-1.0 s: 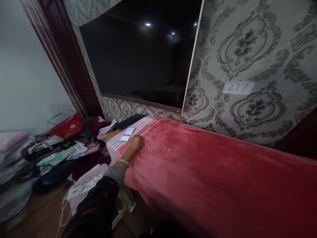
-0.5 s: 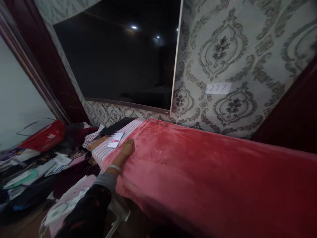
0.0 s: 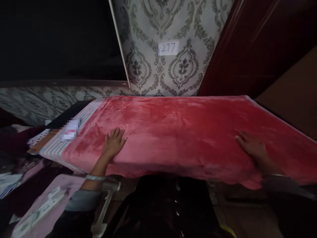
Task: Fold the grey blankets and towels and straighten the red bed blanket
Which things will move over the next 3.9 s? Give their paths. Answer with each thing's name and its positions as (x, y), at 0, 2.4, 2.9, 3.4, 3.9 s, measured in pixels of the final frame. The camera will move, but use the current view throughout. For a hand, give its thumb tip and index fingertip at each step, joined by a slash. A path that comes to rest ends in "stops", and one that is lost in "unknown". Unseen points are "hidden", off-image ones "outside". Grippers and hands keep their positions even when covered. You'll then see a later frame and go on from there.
right hand: (237, 135)/(238, 131) (228, 126)/(227, 118) (288, 130)/(292, 126) (271, 141)/(273, 136) (211, 137)/(211, 127)

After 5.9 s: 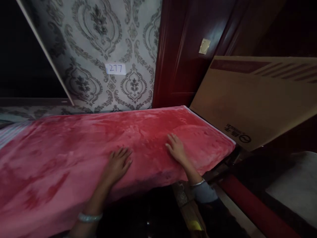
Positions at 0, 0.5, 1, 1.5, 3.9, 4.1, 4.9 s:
left hand: (130, 160)/(131, 151) (131, 160)/(127, 149) (157, 179)/(162, 169) (123, 170)/(120, 157) outside (47, 183)/(38, 172) (84, 168)/(82, 159)
right hand: (168, 144)/(168, 136) (152, 147)/(152, 141) (155, 147)/(153, 142) (155, 148)/(153, 143) unknown

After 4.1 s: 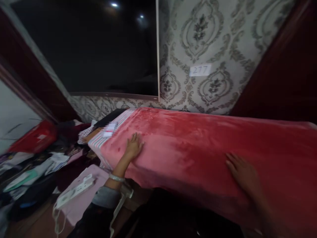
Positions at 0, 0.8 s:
left hand: (141, 142)/(138, 134) (159, 144)/(157, 137)

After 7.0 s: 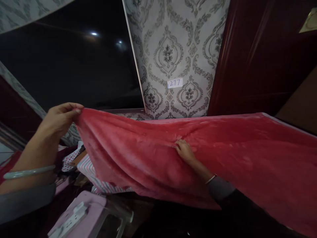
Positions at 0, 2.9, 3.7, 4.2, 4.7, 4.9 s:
red plush blanket: (193, 157) (212, 151) (221, 158) (203, 135) (184, 147) (179, 153)
left hand: (84, 112)/(83, 109) (104, 104)/(104, 101) (127, 129)/(127, 135) (63, 71)/(71, 68) (90, 100)/(92, 98) (112, 119)/(112, 118)
right hand: (177, 146)/(174, 146) (252, 82)/(251, 81) (249, 87)/(246, 87) unknown

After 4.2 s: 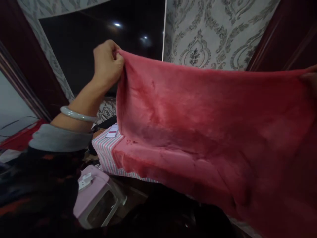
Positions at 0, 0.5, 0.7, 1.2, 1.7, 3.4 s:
red plush blanket: (218, 132) (195, 142) (187, 149) (194, 149) (201, 147) (210, 155)
left hand: (116, 53)/(120, 52) (121, 84)/(121, 82) (131, 105)/(131, 105) (143, 120)/(141, 119) (130, 141)/(126, 141) unknown

